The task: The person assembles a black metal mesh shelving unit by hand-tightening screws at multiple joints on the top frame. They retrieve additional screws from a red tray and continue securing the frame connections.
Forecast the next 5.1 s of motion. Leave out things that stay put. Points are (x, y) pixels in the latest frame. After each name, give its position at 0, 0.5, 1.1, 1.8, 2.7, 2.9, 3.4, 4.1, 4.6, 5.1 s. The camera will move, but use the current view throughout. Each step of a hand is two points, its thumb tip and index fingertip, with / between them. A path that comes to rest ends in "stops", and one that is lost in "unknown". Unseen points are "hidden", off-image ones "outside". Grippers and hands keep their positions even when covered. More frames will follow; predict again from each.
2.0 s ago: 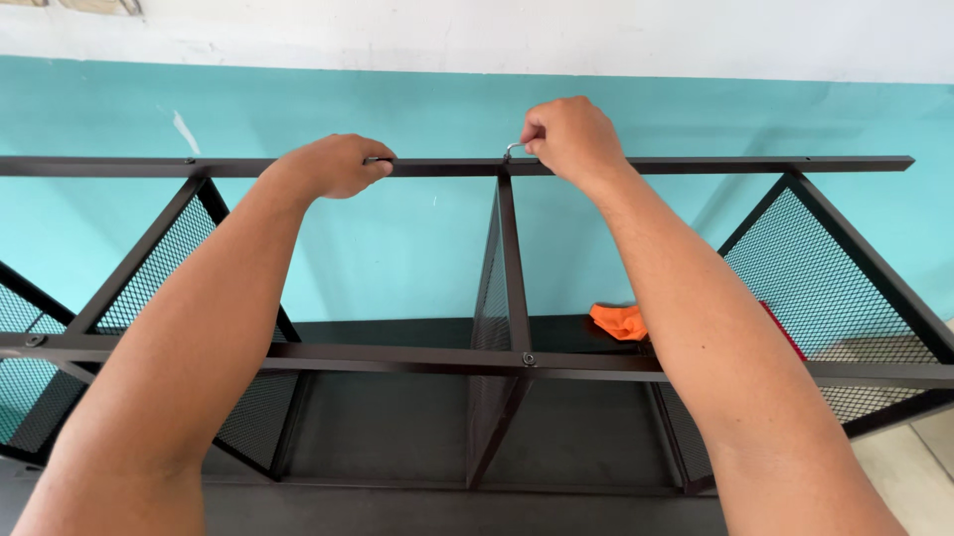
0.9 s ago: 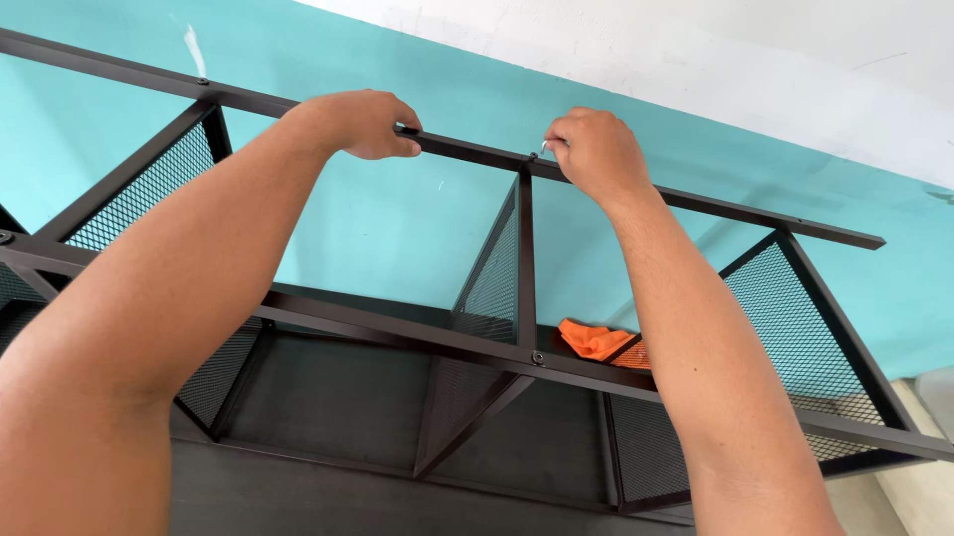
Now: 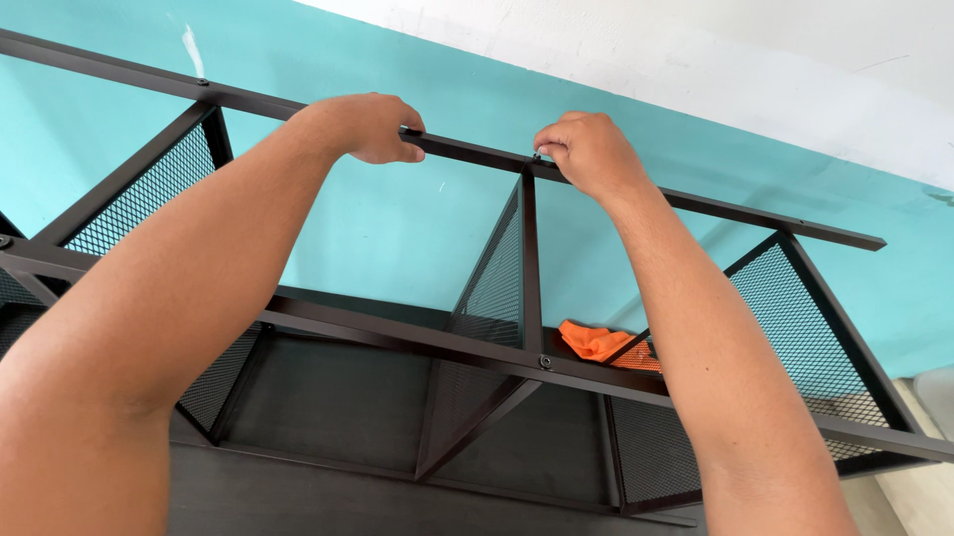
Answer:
right hand: (546, 145)/(539, 148) (541, 146)/(539, 146) (557, 167)/(538, 152) (535, 141)/(531, 125) (548, 161)/(572, 166) (537, 165)/(553, 162) (519, 161)/(524, 156) (535, 140)/(526, 139) (546, 156)/(555, 150) (542, 171)/(537, 164)

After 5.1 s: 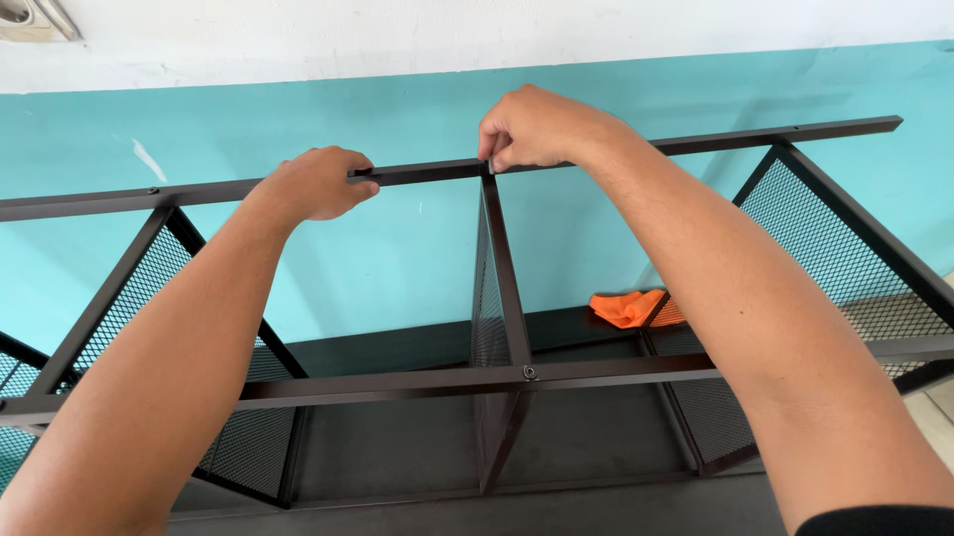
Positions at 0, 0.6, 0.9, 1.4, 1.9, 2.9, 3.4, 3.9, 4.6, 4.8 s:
silver hex key: (490, 164) (466, 128) (486, 142) (488, 149) (505, 160) (485, 133) (482, 146) (466, 159) (485, 142) (491, 137)
left hand: (371, 187)/(364, 174) (370, 191)/(365, 177) (371, 194)/(363, 177) (370, 193)/(362, 175) (369, 193)/(361, 172) (376, 196)/(371, 170) (392, 196)/(397, 162) (397, 197)/(401, 163) stops
right hand: (496, 164)/(489, 158) (472, 139)/(471, 137) (493, 145)/(483, 139) (495, 152)/(498, 138) (518, 153)/(492, 155) (480, 143)/(481, 136) (485, 151)/(488, 143) (475, 162)/(478, 156) (484, 141)/(473, 140) (489, 142)/(481, 143)

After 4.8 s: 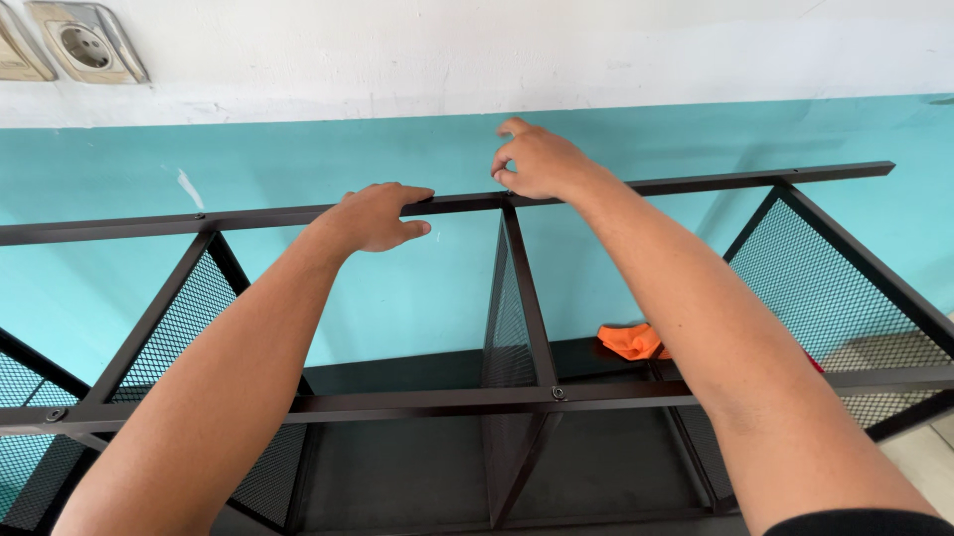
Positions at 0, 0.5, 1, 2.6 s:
silver hex key: (510, 173) (512, 182) (513, 186) outside
left hand: (425, 227)/(427, 193) (426, 226)/(429, 190) (424, 225)/(429, 191) (565, 331)/(582, 282)
right hand: (508, 177)/(500, 178) (512, 185)/(514, 175) (512, 187)/(519, 183) outside

